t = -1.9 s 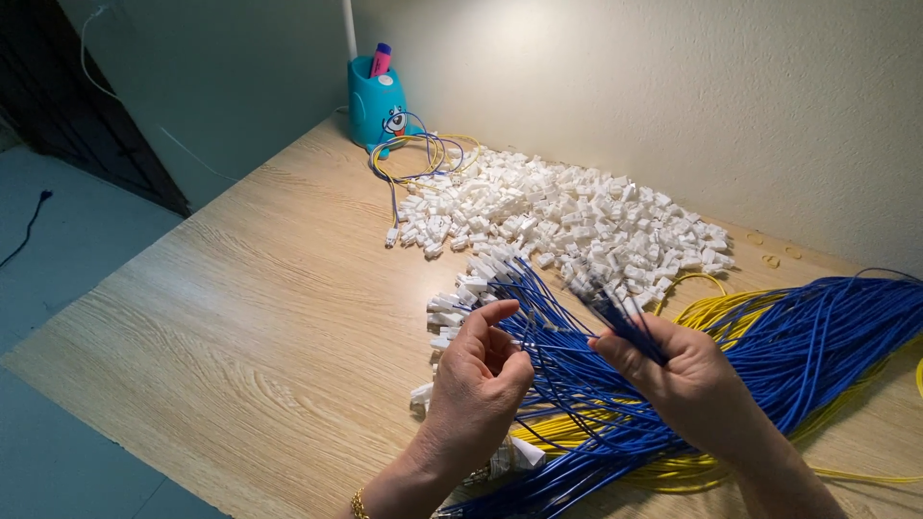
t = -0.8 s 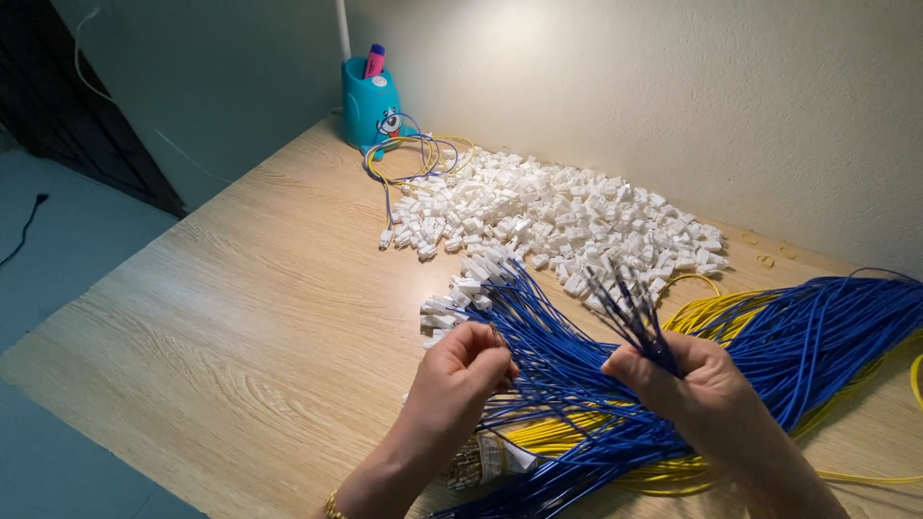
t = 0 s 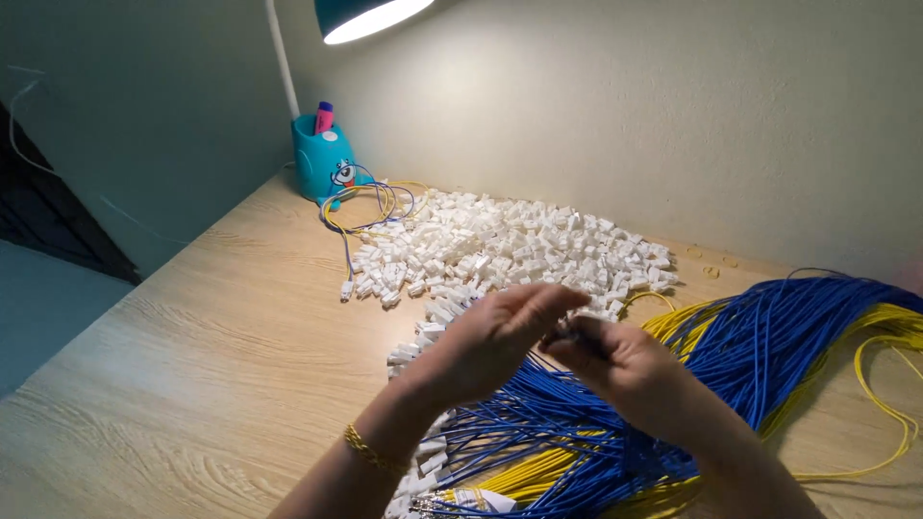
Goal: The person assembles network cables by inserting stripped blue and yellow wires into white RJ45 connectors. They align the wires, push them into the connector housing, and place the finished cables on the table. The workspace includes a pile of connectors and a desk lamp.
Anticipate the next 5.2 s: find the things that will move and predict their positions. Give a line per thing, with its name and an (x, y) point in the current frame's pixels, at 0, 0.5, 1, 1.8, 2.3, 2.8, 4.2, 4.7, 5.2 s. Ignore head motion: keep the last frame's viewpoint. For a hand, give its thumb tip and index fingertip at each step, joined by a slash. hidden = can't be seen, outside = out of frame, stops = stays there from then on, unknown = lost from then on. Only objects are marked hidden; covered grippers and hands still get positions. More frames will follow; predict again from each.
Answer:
bunch of blue wires with metal tips: (577, 339) (607, 244) (602, 215) (572, 241) (575, 237) (570, 241) (544, 261) (537, 261) (603, 218)
white plastic connector: hidden hidden hidden (508, 250) (514, 265) (500, 247) (518, 262) (512, 258) (468, 301)
single blue wire: hidden hidden (563, 223) (536, 249) (536, 253) (531, 255) (529, 268) (507, 288) (485, 307)
left hand: (564, 294)/(592, 307) (547, 324)/(554, 305) (561, 344)/(567, 331) (504, 235)/(515, 229) (515, 245)/(515, 251) (495, 248)/(493, 234) (519, 261)/(514, 257) (525, 270)/(522, 261) (463, 296)/(455, 321)
right hand: (555, 352)/(537, 354) (587, 250)/(591, 270) (582, 218)/(586, 245) (550, 255)/(552, 266) (551, 253)/(552, 260) (547, 261)/(546, 259) (548, 277)/(568, 279) (536, 281)/(560, 280) (582, 231)/(580, 246)

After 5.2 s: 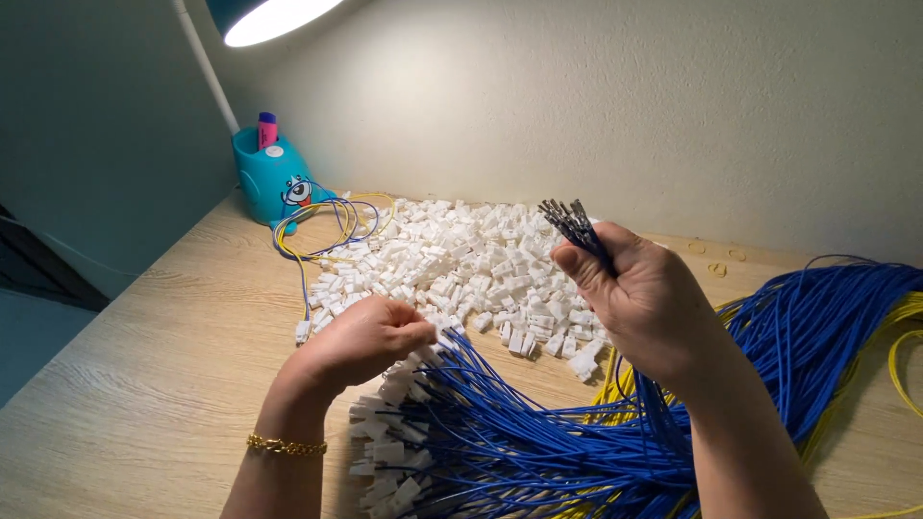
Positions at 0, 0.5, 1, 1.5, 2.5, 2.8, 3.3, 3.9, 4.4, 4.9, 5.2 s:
bunch of blue wires with metal tips: (586, 238) (562, 247) (547, 248) (538, 266) (541, 268) (557, 245) (547, 260) (553, 260) (547, 265) stops
white plastic connector: hidden hidden hidden (504, 302) (496, 299) (500, 303) (498, 293) (488, 283) (497, 289) stops
left hand: (433, 333)/(427, 363) (541, 357)/(507, 357) (518, 334)/(523, 335) (511, 341)/(511, 344) (494, 275)/(504, 284) (496, 280)/(507, 291) (492, 274)/(506, 289) (483, 278)/(486, 272) (488, 289)/(497, 271) (485, 285)/(498, 275) (482, 277)/(498, 277)
right hand: (562, 256)/(561, 272) (543, 260)/(577, 286) (534, 266)/(569, 288) (524, 281)/(559, 302) (515, 284)/(528, 296) (540, 261)/(544, 292) (525, 285)/(538, 298) (538, 288)/(551, 300) (537, 296)/(549, 308) stops

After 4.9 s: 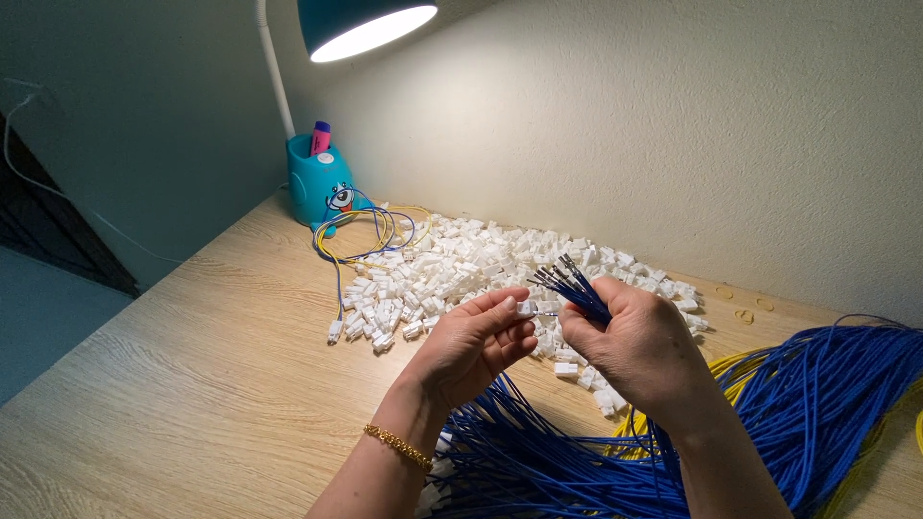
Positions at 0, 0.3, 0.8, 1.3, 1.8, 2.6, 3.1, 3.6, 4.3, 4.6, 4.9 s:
left hand: (514, 304)/(526, 295) (512, 295)/(526, 297) (510, 294)/(527, 298) (516, 295)/(532, 301) (525, 298)/(530, 304) (522, 298)/(529, 305) (521, 294)/(525, 299) (520, 286)/(529, 290) (526, 302)/(528, 282) stops

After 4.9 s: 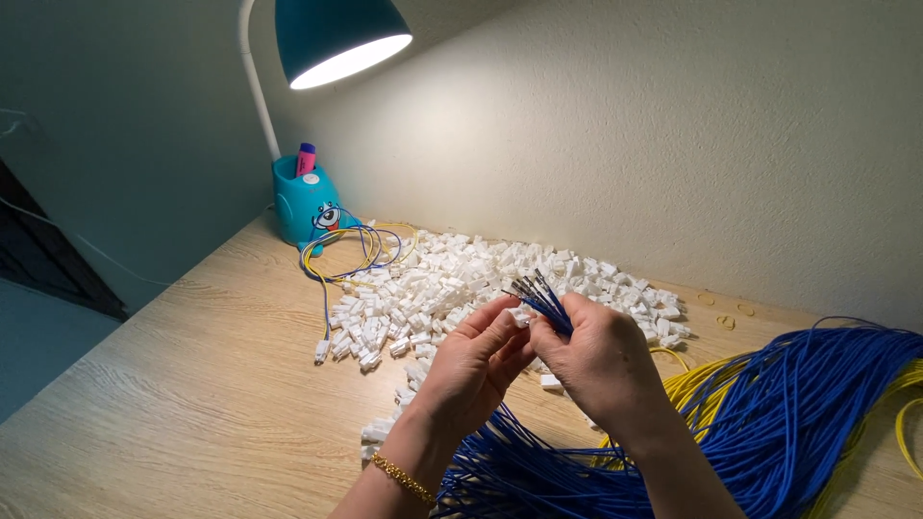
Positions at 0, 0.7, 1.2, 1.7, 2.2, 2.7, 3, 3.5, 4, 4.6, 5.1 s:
bunch of blue wires with metal tips: (545, 303) (543, 307) (614, 284) (563, 327) outside hidden hidden hidden hidden hidden hidden
white plastic connector: (521, 316) (518, 317) (505, 326) (475, 342) (485, 343) (501, 332) (509, 337) stops
single blue wire: hidden hidden (530, 349) (502, 364) (506, 365) (513, 351) (524, 349) stops
left hand: (510, 317)/(516, 301) (505, 316)/(512, 303) (508, 325)/(506, 303) (478, 344)/(477, 320) (490, 348)/(485, 320) (492, 334)/(498, 310) (498, 335)/(503, 321) (501, 340)/(504, 325) (504, 341)/(509, 325) (498, 333)/(504, 317) (495, 330)/(502, 316)
right hand: (537, 324)/(562, 347) (540, 322)/(551, 345) (587, 286)/(592, 335) (542, 337)/(550, 377) outside (505, 366)/(507, 348) (531, 358)/(539, 359) (532, 357)/(546, 368) (526, 362)/(542, 366) (529, 344)/(539, 363) (524, 345)/(537, 363)

